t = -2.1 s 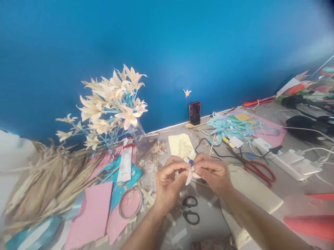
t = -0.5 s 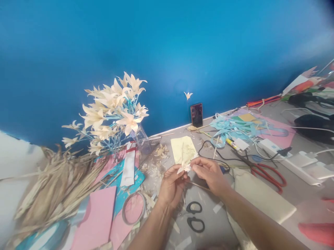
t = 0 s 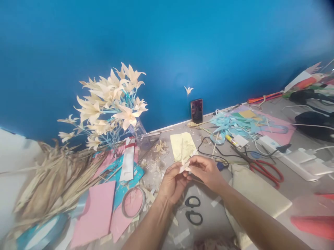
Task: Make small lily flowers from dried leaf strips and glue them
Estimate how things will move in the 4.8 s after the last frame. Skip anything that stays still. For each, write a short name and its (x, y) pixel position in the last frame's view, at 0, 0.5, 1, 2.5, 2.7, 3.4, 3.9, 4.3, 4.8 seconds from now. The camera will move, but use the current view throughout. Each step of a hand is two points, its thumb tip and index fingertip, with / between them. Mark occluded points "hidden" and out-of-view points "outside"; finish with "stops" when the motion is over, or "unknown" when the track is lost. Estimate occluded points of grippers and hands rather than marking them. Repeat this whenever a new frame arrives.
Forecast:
small dried-leaf lily flower: (185, 167) (185, 165) (184, 165) (186, 168) (185, 167) (186, 168) (187, 169) (189, 173) (188, 167)
left hand: (185, 169)/(185, 167) (186, 167)/(187, 169) (187, 166)/(186, 168) (186, 169)/(186, 168) (185, 167)/(185, 167) (187, 168)/(183, 171) (189, 171)/(183, 174) (192, 173)/(186, 173) (189, 170)/(186, 173)
right hand: (187, 167)/(188, 168) (186, 167)/(188, 166) (189, 166)/(189, 166) (190, 172)/(186, 167) (188, 175)/(185, 166) (187, 170)/(188, 168) (190, 170)/(191, 174) stops

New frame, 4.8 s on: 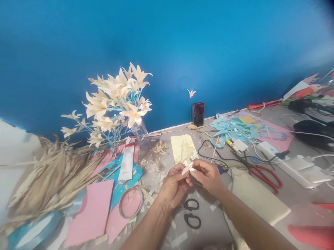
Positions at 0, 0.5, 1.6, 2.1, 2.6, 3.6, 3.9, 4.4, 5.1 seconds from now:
small dried-leaf lily flower: (188, 168) (191, 170) (191, 169) (180, 176) (161, 185) (152, 179) (156, 179) (165, 184) (167, 191)
left hand: (190, 171)/(187, 174) (192, 175)/(190, 176) (192, 172)/(190, 172) (178, 173)/(176, 174) (158, 187)/(155, 188) (150, 180)/(148, 182) (152, 179)/(151, 180) (163, 187)/(159, 187) (166, 194)/(162, 189)
right hand: (191, 171)/(191, 172) (194, 173)/(193, 175) (195, 172)/(193, 172) (194, 167)/(192, 167) (203, 168)/(200, 169) (190, 186)/(189, 196) (192, 189)/(192, 192) (179, 194)/(179, 200) (167, 197)/(172, 202)

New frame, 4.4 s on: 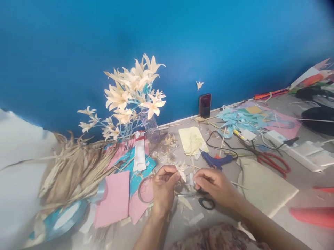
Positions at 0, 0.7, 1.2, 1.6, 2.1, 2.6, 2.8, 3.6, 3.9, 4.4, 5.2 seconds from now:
small dried-leaf lily flower: (181, 171) (185, 177) (188, 177) (191, 180) (190, 184) (190, 182) (191, 182) (194, 180) (192, 184) (175, 173) (163, 167)
left hand: (180, 173)/(175, 174) (184, 179)/(180, 175) (187, 179)/(183, 178) (191, 183)/(186, 180) (191, 189)/(187, 180) (190, 184)/(186, 181) (190, 184)/(186, 181) (186, 176)/(190, 184) (190, 184)/(191, 190) (175, 180)/(174, 183) (161, 170)/(165, 177)
right hand: (196, 179)/(195, 184) (187, 181)/(190, 186) (191, 175)/(188, 174) (190, 173)/(192, 179) (192, 172)/(192, 181) (194, 174)/(192, 181) (193, 175)/(194, 182) (196, 176)/(196, 180) (191, 180)/(194, 185) (197, 155)/(197, 159) (176, 134)/(173, 135)

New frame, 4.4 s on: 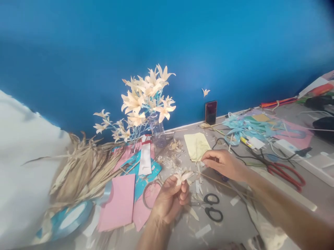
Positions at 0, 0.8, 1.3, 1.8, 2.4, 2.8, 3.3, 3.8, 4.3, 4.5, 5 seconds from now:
small dried-leaf lily flower: (182, 178) (170, 171) (170, 170) (171, 171) (175, 169) (184, 173) (187, 173) (182, 170) (184, 172) (183, 170) (190, 171)
dried-leaf petal piece: hidden hidden hidden hidden (186, 167) (189, 181) (192, 180) (190, 169) (190, 173) (188, 174) (193, 169)
left hand: (183, 184)/(181, 188) (168, 174)/(172, 181) (170, 173)/(172, 181) (170, 174)/(171, 180) (176, 172)/(178, 172) (185, 176)/(183, 179) (185, 173)/(184, 177) (185, 173)/(183, 172) (185, 173)/(184, 176) (185, 173)/(183, 176) (190, 173)/(189, 178)
right hand: (204, 160)/(204, 164) (182, 139)/(178, 140) (187, 138)/(186, 140) (181, 143)/(181, 143) (194, 165)/(191, 170) (199, 181)/(195, 188) (198, 182)/(198, 184) (195, 171)/(195, 176) (192, 176)/(195, 183) (193, 180)/(192, 185) (194, 174)/(193, 176)

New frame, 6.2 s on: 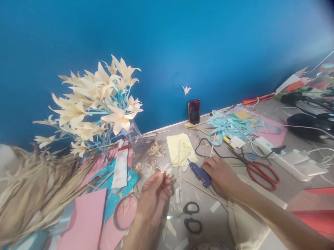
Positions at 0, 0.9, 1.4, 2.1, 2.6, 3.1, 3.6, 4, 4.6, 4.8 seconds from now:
small dried-leaf lily flower: (164, 169) (169, 169) (171, 169) (168, 171) (172, 171) (145, 164) (134, 168) (120, 179) (133, 177) (131, 179)
blue hot glue gun: (201, 174) (200, 177) (206, 171) (201, 179) (195, 154) (198, 155) (171, 166) (161, 171) (164, 164) (163, 171)
left hand: (165, 174)/(164, 176) (168, 170)/(167, 176) (169, 171)/(169, 176) (166, 172)/(166, 177) (172, 174)/(170, 177) (149, 167)/(147, 171) (136, 171)/(135, 175) (121, 183)/(123, 190) (135, 182)/(134, 186) (133, 183)/(133, 189)
right hand: (211, 176)/(203, 171) (200, 184)/(200, 180) (203, 177)/(202, 175) (200, 185)/(199, 181) (189, 163)/(191, 164) (193, 162)/(196, 163) (175, 169)/(174, 167) (166, 174)/(167, 171) (167, 167)/(169, 165) (167, 174)/(169, 170)

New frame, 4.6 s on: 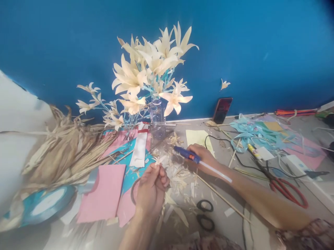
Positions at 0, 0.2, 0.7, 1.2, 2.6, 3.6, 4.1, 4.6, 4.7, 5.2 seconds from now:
small dried-leaf lily flower: (158, 160) (156, 162) (162, 164) (197, 173) (179, 159) (167, 156) (161, 156) stops
blue hot glue gun: (188, 155) (184, 161) (206, 142) (209, 154) (204, 164) (208, 166) (202, 174) (201, 175) (202, 176) (205, 175)
left hand: (160, 165)/(158, 169) (158, 166)/(156, 171) (163, 169)/(160, 172) (196, 175)/(194, 179) (182, 161)/(180, 167) (175, 161)/(166, 161) (169, 160)/(160, 160) stops
right hand: (187, 159)/(189, 157) (184, 165)/(186, 162) (192, 150)/(195, 151) (199, 168)/(200, 163) (194, 171)/(196, 170) (197, 171)/(204, 175) (193, 180)/(204, 183) stops

